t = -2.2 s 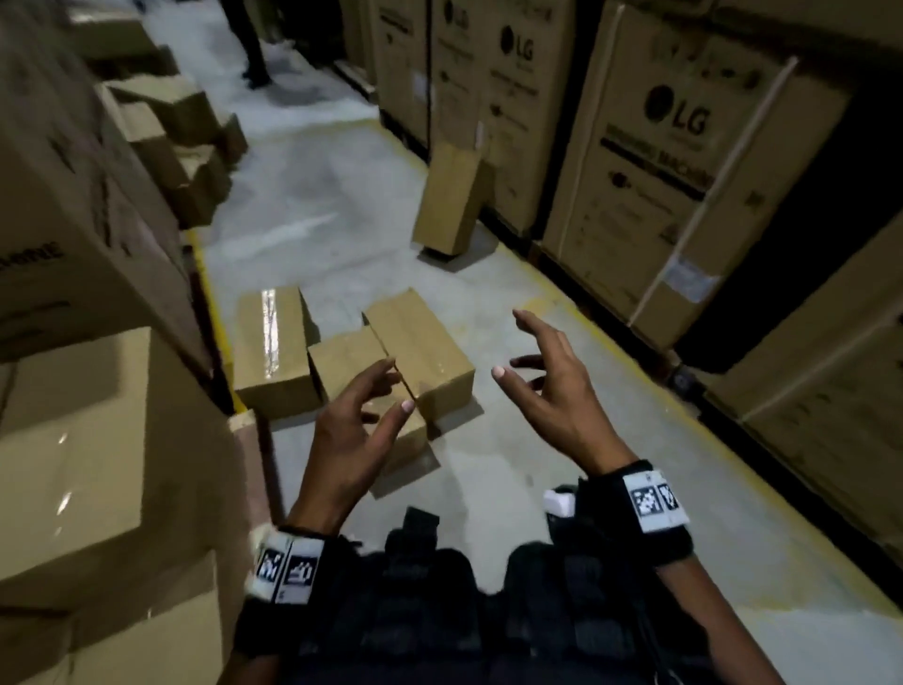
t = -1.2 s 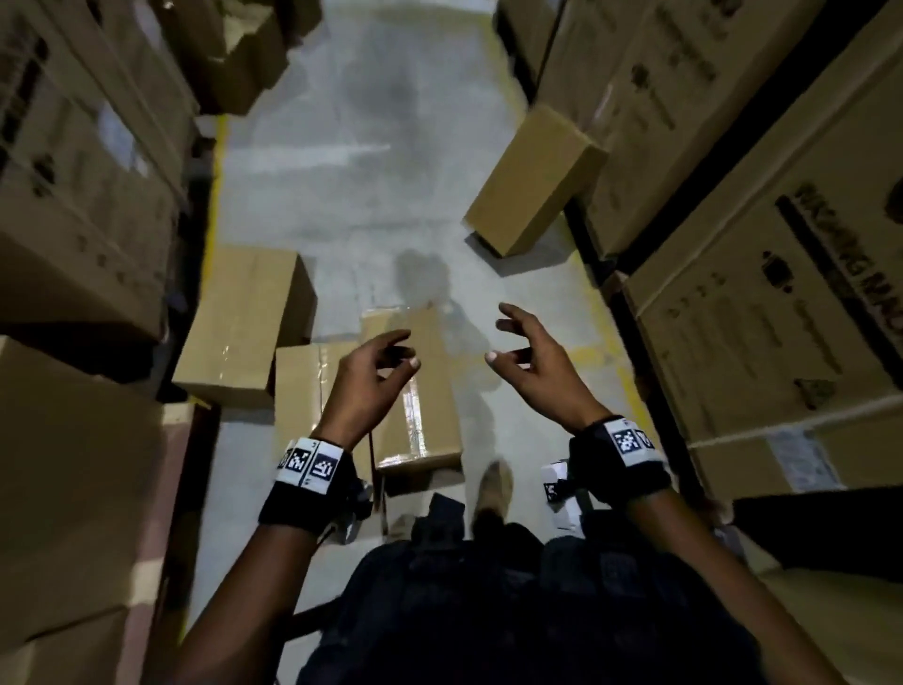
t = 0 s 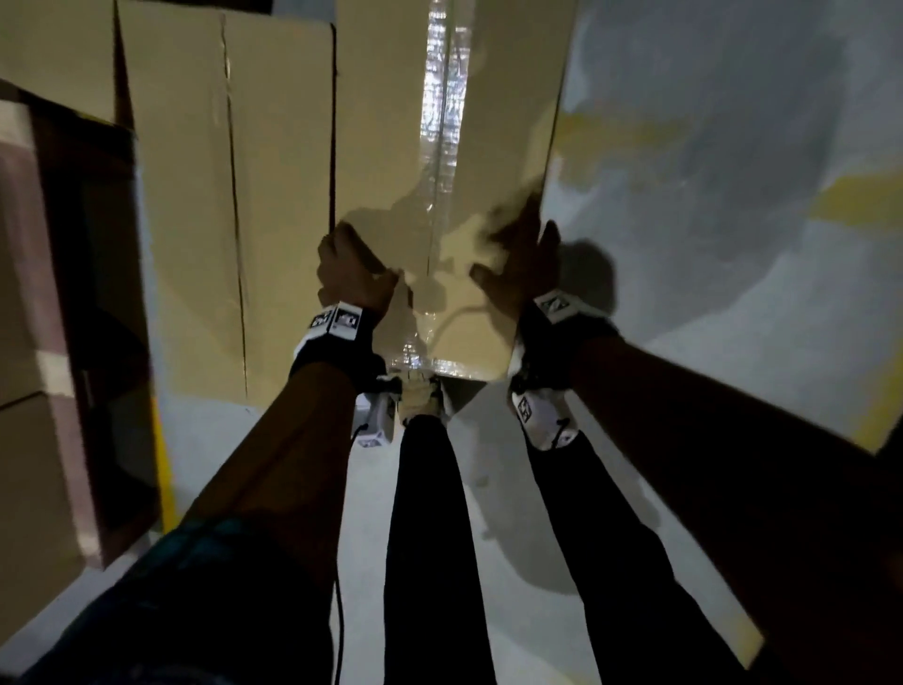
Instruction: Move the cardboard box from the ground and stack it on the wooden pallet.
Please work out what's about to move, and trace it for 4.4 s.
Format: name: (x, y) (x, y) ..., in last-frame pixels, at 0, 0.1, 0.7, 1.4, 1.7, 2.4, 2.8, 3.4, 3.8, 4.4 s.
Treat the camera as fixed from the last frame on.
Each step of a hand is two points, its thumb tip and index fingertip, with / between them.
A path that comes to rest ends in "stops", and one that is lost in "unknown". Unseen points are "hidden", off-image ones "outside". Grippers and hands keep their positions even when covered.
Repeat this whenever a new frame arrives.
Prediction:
taped cardboard box with dented corner: (446, 177) (446, 163) (466, 182) (484, 172) (481, 148) hidden hidden hidden hidden outside
left hand: (399, 274)/(346, 235) (399, 274)/(338, 232) (431, 250)/(386, 275) (453, 248)/(349, 146) (432, 239)/(264, 72) unknown
right hand: (471, 270)/(527, 202) (466, 285)/(525, 207) (515, 255)/(539, 223) (503, 228)/(603, 137) (512, 179)/outside unknown

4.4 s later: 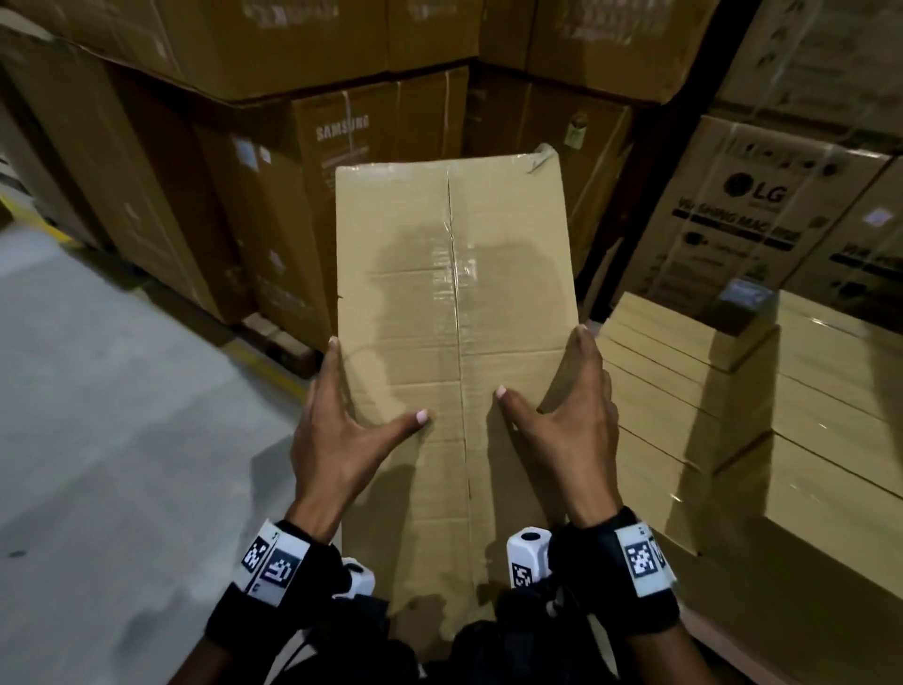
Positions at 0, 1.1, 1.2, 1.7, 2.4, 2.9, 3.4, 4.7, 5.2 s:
taped cardboard box with dented corner: (459, 381) (545, 218) (562, 222) (640, 243) (713, 283) (639, 341) (619, 391) (638, 408) (643, 407)
left hand: (428, 414)/(332, 336) (513, 201)/(505, 163) (526, 205)/(523, 165) (602, 213)/(606, 176) (681, 234)/(715, 209) (651, 296)/(687, 292) (643, 356)/(670, 356) (554, 356)/(606, 362) (561, 353)/(610, 360)
right hand: (505, 390)/(591, 324) (547, 212)/(609, 205) (556, 216)/(619, 213) (632, 226)/(697, 228) (698, 236)/(746, 261) (642, 314)/(657, 351) (622, 388)/(633, 430) (552, 371)/(578, 423) (554, 369)/(586, 416)

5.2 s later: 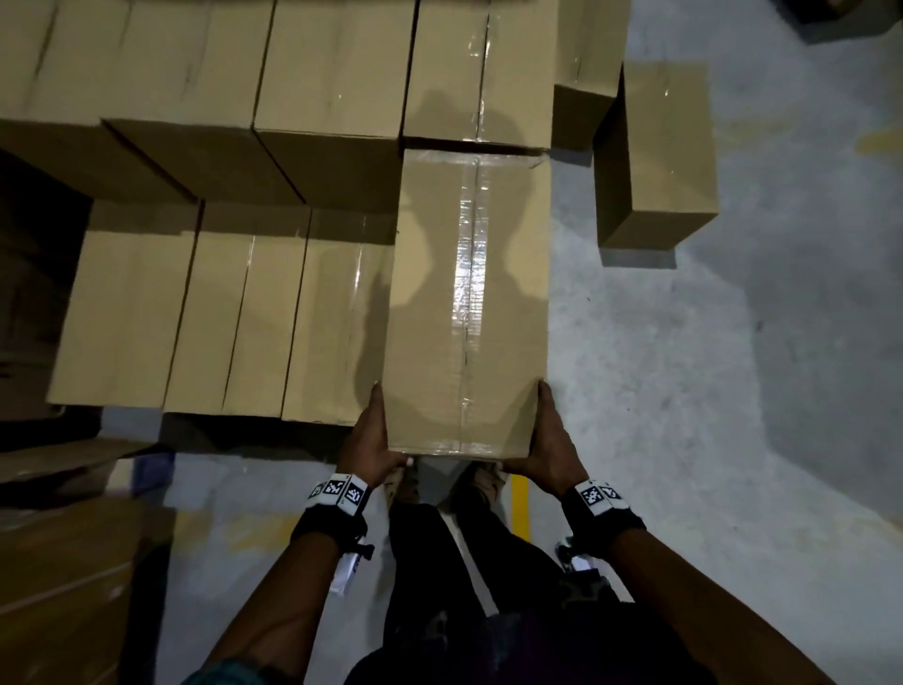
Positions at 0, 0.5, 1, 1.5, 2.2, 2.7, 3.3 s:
left hand: (417, 463)/(378, 377) (414, 453)/(378, 375) (422, 455)/(390, 389) (428, 463)/(412, 375) (880, 481)/outside outside outside
right hand: (491, 462)/(545, 377) (490, 457)/(546, 386) (496, 456)/(532, 411) (503, 458)/(548, 408) outside outside outside

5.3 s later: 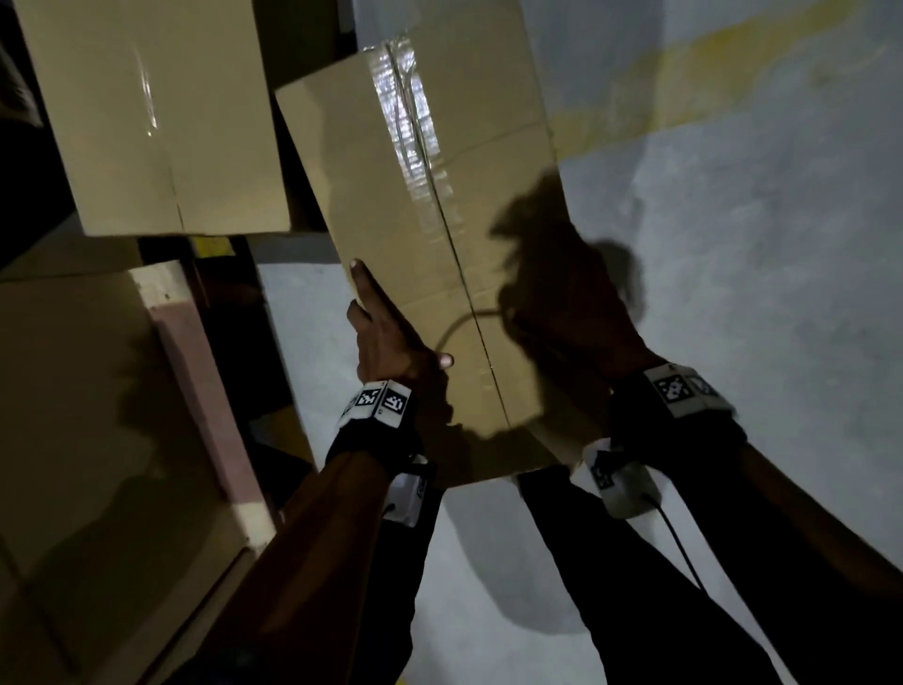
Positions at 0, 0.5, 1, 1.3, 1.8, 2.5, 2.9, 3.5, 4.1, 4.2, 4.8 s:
taped cardboard box: (440, 254) (455, 257) (456, 258) (459, 260) (233, 63) hidden hidden hidden hidden hidden hidden
left hand: (445, 364)/(354, 263) (449, 356)/(342, 266) (450, 357)/(334, 271) (447, 365)/(327, 267) (246, 590)/outside unknown

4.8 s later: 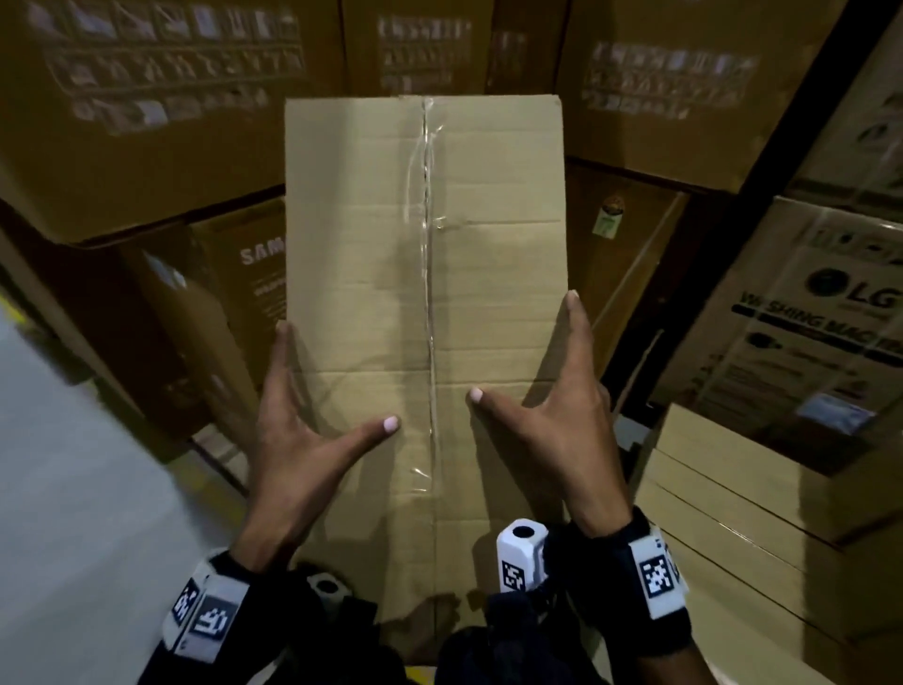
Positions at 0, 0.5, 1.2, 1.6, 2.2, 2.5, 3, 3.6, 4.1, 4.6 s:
taped cardboard box: (430, 360) (512, 305) (710, 363) (784, 464) (737, 519) (734, 520) (743, 515) (764, 547) (779, 562) (771, 556)
left hand: (397, 427)/(278, 318) (464, 317)/(438, 246) (673, 329)/(672, 279) (766, 411)/(804, 381) (746, 485)/(798, 507) (722, 484)/(777, 503) (649, 430)/(713, 452) (652, 456)/(723, 479) (656, 473)/(729, 493) (646, 468)/(717, 483)
right hand: (473, 393)/(582, 288) (515, 319)/(609, 278) (710, 363)/(814, 372) (786, 447)/(885, 506) (739, 528)/(763, 589) (728, 506)/(735, 575) (629, 446)/(673, 508) (623, 485)/(683, 539) (635, 511)/(684, 558) (629, 509)/(674, 555)

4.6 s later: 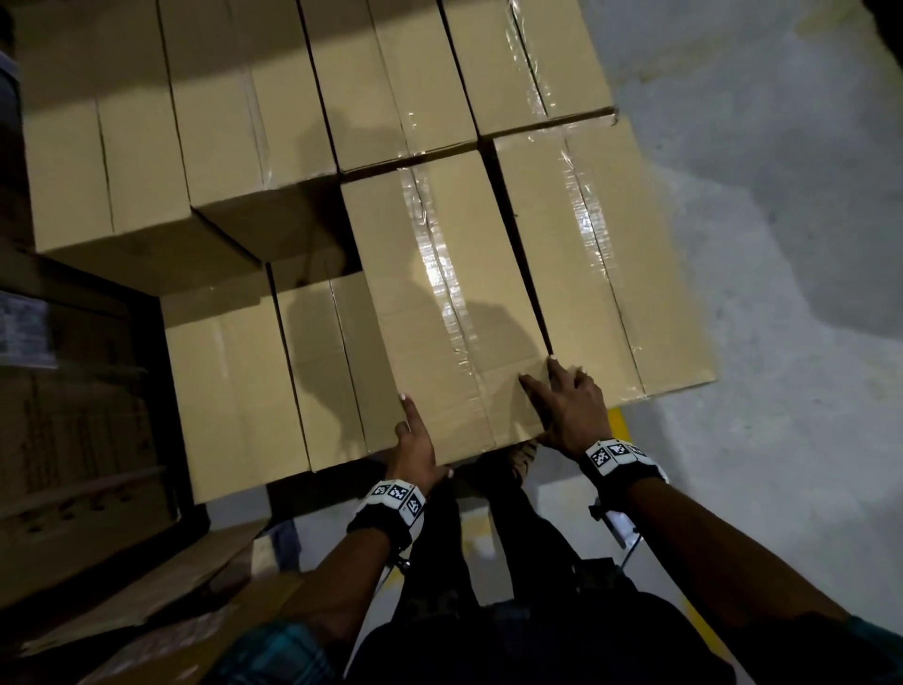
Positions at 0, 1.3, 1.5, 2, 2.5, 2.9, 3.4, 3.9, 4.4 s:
taped cardboard box with dented corner: (602, 257) (602, 257) (602, 257) (601, 261) (594, 270) (579, 262) (571, 263) (585, 264) (585, 264)
left hand: (454, 471)/(398, 393) (485, 418)/(434, 368) (530, 380)/(497, 341) (600, 336)/(545, 318) (610, 346)/(550, 328) (603, 335)/(537, 319) (574, 331)/(560, 326) (443, 391)/(374, 374) (443, 328)/(379, 317)
right hand: (534, 450)/(527, 381) (543, 412)/(548, 374) (588, 378)/(590, 357) (642, 328)/(681, 300) (648, 323)/(687, 288) (637, 315)/(673, 279) (639, 322)/(673, 285) (565, 390)/(580, 336) (537, 432)/(545, 349)

